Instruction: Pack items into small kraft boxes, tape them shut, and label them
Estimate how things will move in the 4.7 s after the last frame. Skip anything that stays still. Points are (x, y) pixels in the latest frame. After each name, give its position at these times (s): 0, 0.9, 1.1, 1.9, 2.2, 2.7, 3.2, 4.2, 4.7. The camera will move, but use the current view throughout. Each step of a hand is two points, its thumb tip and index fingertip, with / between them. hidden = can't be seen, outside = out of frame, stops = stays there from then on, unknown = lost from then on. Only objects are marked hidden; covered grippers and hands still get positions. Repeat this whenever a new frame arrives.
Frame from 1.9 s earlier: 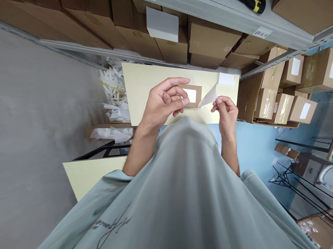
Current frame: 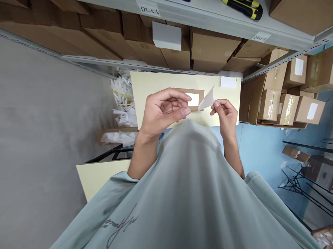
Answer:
white adhesive label: (208, 100) (200, 102) (197, 100) (188, 113) (186, 108) (188, 100) stops
left hand: (193, 110)/(188, 102) (186, 86)/(188, 99) (192, 100)/(185, 100) (185, 115)/(183, 112) (178, 107)/(175, 107) (177, 98)/(175, 99) stops
right hand: (215, 100)/(213, 105) (196, 120)/(198, 118) (195, 120)/(195, 119) (196, 110)/(195, 113) (197, 108)/(198, 112) (197, 98)/(199, 101) (196, 97)/(199, 101) (198, 99)/(198, 101) (197, 100)/(198, 101)

